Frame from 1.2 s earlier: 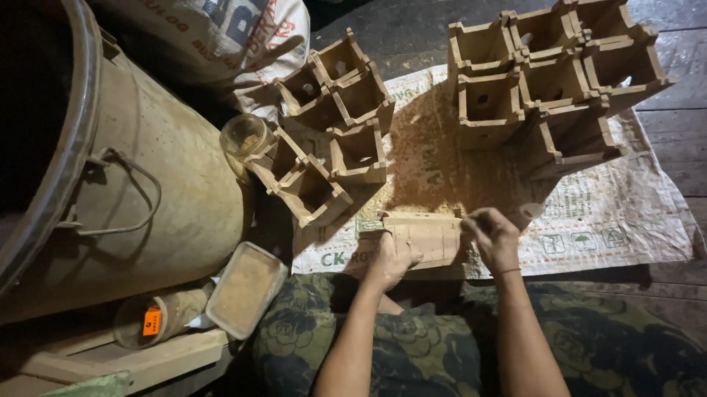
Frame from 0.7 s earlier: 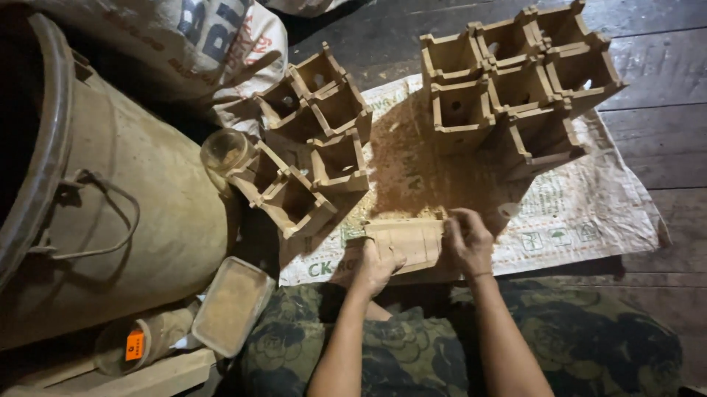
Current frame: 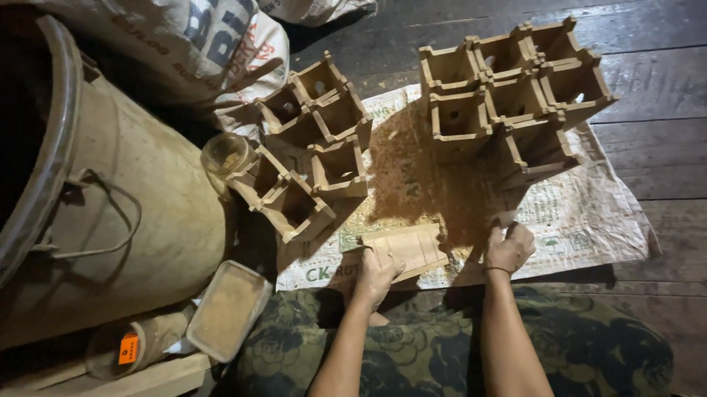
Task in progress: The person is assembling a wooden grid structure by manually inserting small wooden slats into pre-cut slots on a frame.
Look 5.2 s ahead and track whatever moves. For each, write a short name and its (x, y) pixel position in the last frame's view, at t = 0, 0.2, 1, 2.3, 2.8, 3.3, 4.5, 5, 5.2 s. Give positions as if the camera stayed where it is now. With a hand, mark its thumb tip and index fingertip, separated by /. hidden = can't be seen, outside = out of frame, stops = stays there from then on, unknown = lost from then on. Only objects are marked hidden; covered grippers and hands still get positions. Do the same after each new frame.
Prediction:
small white glue bottle: (503, 221) (507, 221) (393, 253) (380, 254) (381, 255) (389, 251) (419, 246) (431, 243) (434, 243)
left hand: (400, 270)/(382, 255) (403, 270)/(381, 250) (350, 242)/(389, 240) (355, 239)/(376, 254) (356, 255)/(354, 247) (350, 265)/(352, 243) (362, 270)/(372, 242) (356, 271)/(372, 245) (360, 264)/(371, 241)
right hand: (499, 229)/(511, 226) (499, 224)/(511, 227) (399, 261)/(400, 246) (392, 260)/(386, 249) (391, 260)/(386, 249) (399, 257)/(394, 248) (427, 247)/(422, 242) (436, 241)/(434, 239) (439, 241)/(439, 237)

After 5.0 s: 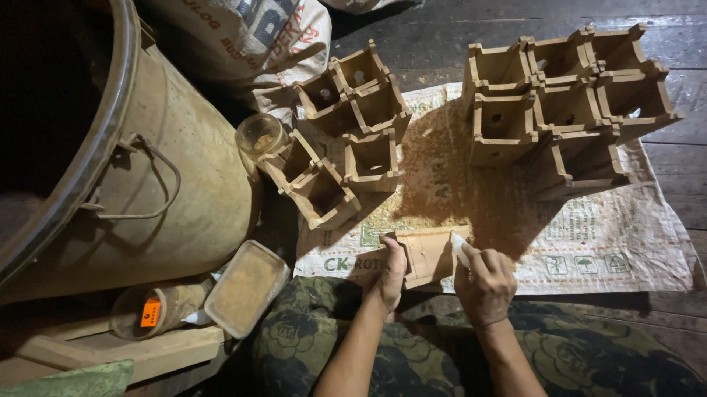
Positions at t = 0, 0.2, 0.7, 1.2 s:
small white glue bottle: (462, 251) (465, 252) (475, 252) (515, 246)
left hand: (374, 269)/(393, 244) (379, 262)/(392, 241) (370, 264)/(389, 245) (415, 250)/(397, 239)
right hand: (464, 250)/(462, 246) (467, 249)/(467, 246) (477, 254)/(475, 247) (511, 250)/(524, 246)

